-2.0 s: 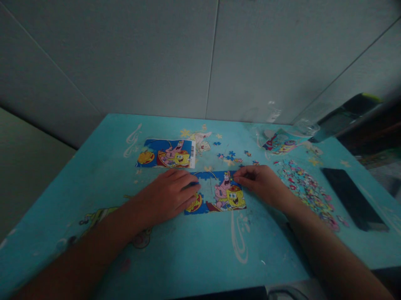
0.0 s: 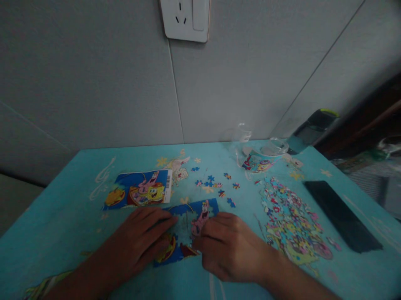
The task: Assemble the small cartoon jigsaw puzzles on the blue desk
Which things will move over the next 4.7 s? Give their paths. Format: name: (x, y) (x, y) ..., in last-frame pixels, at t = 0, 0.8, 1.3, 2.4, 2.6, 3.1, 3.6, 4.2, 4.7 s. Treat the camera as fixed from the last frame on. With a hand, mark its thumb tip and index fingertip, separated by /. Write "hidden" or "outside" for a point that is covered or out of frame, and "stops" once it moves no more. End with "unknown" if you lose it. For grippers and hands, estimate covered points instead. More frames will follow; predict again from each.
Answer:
multicolored jigsaw piece: (236, 186) (236, 186) (231, 187) (236, 186) (237, 186) (235, 187) (236, 187) (214, 211) (212, 211)
right hand: (201, 252)/(195, 252) (206, 229)/(199, 223) (235, 187)/(230, 187) (240, 187)/(237, 184) (243, 186)/(238, 181) (239, 189)/(235, 184) (239, 189)/(237, 186) (217, 210)/(213, 211) (217, 210)/(213, 211)

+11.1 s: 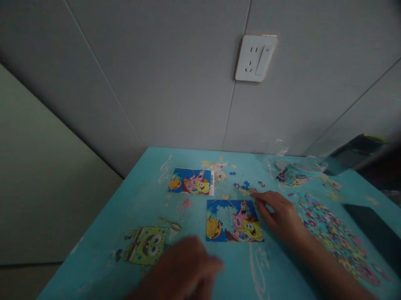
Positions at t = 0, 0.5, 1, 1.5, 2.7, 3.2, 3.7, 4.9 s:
blue jigsaw piece: hidden (265, 208) (265, 208) (265, 208) (265, 208) (265, 208) (264, 207) (255, 203)
multicolored jigsaw piece: (253, 193) (267, 196) stops
left hand: (214, 257)/(229, 249) (202, 195)/(204, 180) (192, 186)/(194, 181) (193, 194)/(199, 186) (193, 200)/(198, 189) (203, 215)/(197, 222) (207, 231)/(196, 242) (209, 232)/(199, 242)
right hand: (257, 203)/(250, 197) (272, 198)/(267, 192) (271, 197)/(266, 191) (288, 186)/(281, 181) (272, 201)/(265, 196) (273, 196)/(267, 195) (266, 209)/(266, 207) (262, 203)/(255, 203)

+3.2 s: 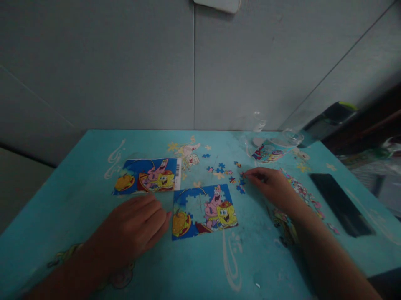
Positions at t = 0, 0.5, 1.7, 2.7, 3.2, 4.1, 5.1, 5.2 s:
blue jigsaw piece: (241, 189) (240, 188) (230, 188) (223, 192) (222, 196) (226, 195) stops
left hand: (167, 213)/(160, 222) (173, 231)/(159, 245) (175, 231)/(163, 245) (172, 233)/(166, 244) stops
right hand: (249, 176)/(244, 175) (242, 191)/(242, 189) (237, 187)/(230, 188) (228, 194)/(222, 186) (225, 196)/(217, 190) (256, 168)/(254, 169) (235, 183)/(233, 181) (235, 183)/(234, 181)

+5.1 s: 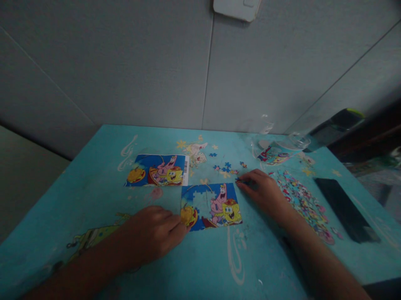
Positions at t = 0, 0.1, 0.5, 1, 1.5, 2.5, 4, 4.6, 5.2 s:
red and blue jigsaw piece: (237, 180) (238, 180) (235, 185) (206, 207) (200, 211) (200, 216) (201, 213) stops
left hand: (179, 228)/(174, 237) (179, 227)/(174, 236) (182, 227)/(176, 235) (183, 224)/(180, 230) (184, 227)/(192, 221) (187, 228)/(193, 223) (183, 229)/(198, 222) (178, 230)/(197, 221) (178, 230)/(197, 222)
right hand: (241, 182)/(239, 181) (241, 183)/(239, 180) (239, 185)/(236, 186) (210, 205)/(206, 208) (206, 206)/(202, 213) (201, 217)/(200, 216) (258, 170)/(256, 169) (259, 170)/(256, 169) (250, 176)/(248, 174)

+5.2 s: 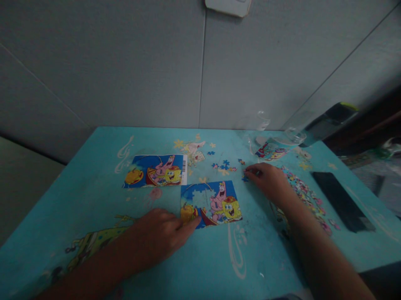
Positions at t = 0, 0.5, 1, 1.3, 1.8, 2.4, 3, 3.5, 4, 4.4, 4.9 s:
multicolored jigsaw piece: (245, 172) (245, 172) (245, 173) (244, 168) (233, 173) (210, 204) (205, 210) (206, 210) (204, 210) stops
right hand: (248, 173)/(246, 171) (248, 173)/(245, 171) (248, 173)/(246, 171) (246, 170)/(244, 167) (237, 172)/(235, 171) (218, 203)/(209, 201) (216, 216)/(203, 215) (213, 211)/(208, 214) (213, 212)/(207, 214) stops

